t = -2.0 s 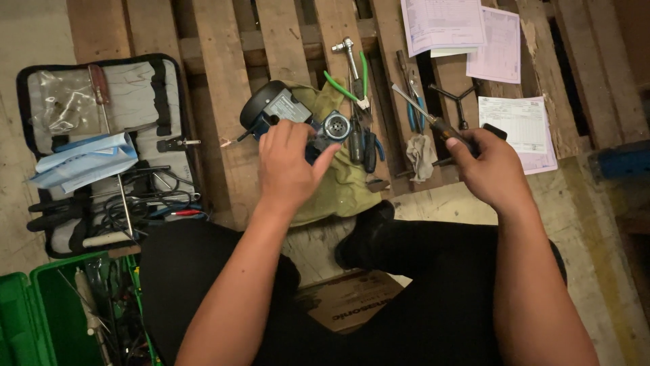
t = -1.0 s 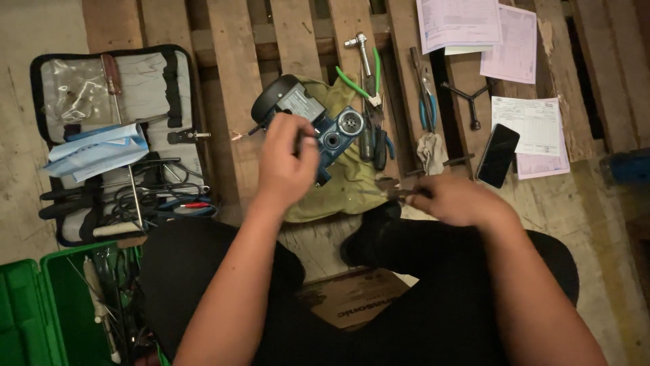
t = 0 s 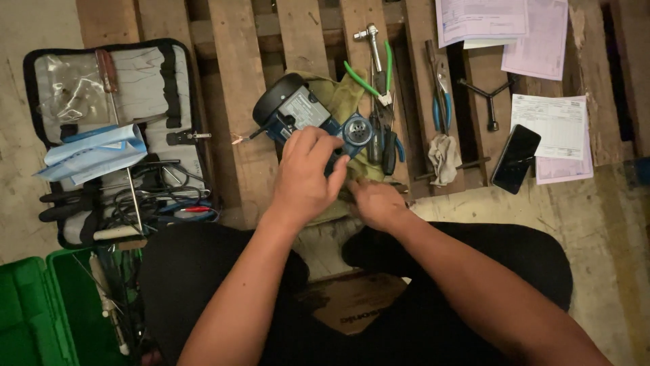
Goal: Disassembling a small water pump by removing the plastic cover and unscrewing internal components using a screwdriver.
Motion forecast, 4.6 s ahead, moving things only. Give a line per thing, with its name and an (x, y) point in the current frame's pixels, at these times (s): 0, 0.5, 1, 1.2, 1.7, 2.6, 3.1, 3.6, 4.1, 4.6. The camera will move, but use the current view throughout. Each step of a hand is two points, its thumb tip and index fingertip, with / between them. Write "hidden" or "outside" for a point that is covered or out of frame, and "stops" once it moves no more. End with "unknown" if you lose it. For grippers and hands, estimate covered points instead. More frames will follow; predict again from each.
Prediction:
dark-handled flathead screwdriver: (345, 195) (341, 196) (336, 208) (333, 214) stops
small round black valve part: hidden hidden (297, 154) (292, 154) (302, 151) (326, 142) (348, 132) (338, 116) (339, 117) (348, 124)
left hand: (345, 155)/(344, 146) (350, 155)/(345, 153) (321, 139)/(329, 130) (321, 141)/(328, 130) (379, 155)/(392, 144) (332, 119)/(344, 101) (341, 152)/(363, 103) (337, 133)/(349, 84) (332, 137)/(337, 95) (334, 135)/(352, 96)
right hand: (355, 204)/(357, 191) (346, 200)/(344, 181) (345, 205)/(346, 177) (364, 203)/(371, 195) (393, 176)/(386, 147) (408, 123)/(400, 129) (417, 118)/(408, 122) (401, 121)/(390, 102) (405, 112)/(386, 103) (401, 119)/(393, 105)

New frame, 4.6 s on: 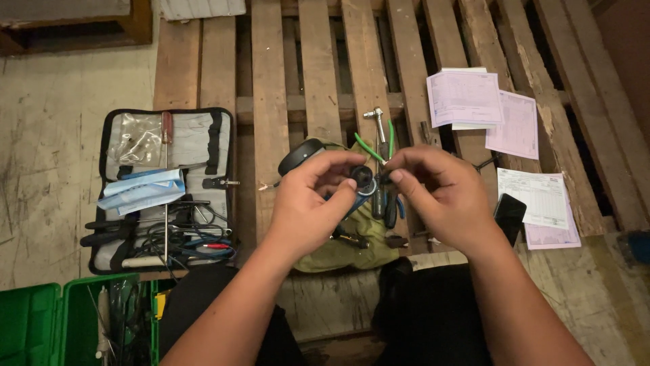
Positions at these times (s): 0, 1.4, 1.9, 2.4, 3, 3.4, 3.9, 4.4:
right hand: (396, 175)/(391, 166) (376, 183)/(374, 169) (379, 178)/(377, 167) (374, 191)/(375, 171) (375, 186)/(372, 168) (380, 175)/(380, 162) (371, 185)/(377, 163) (384, 181)/(386, 164)

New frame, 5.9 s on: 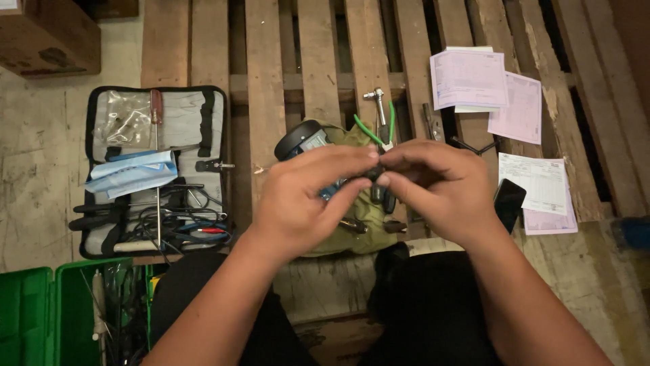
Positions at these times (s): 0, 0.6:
left hand: (368, 180)/(378, 157) (355, 174)/(364, 150)

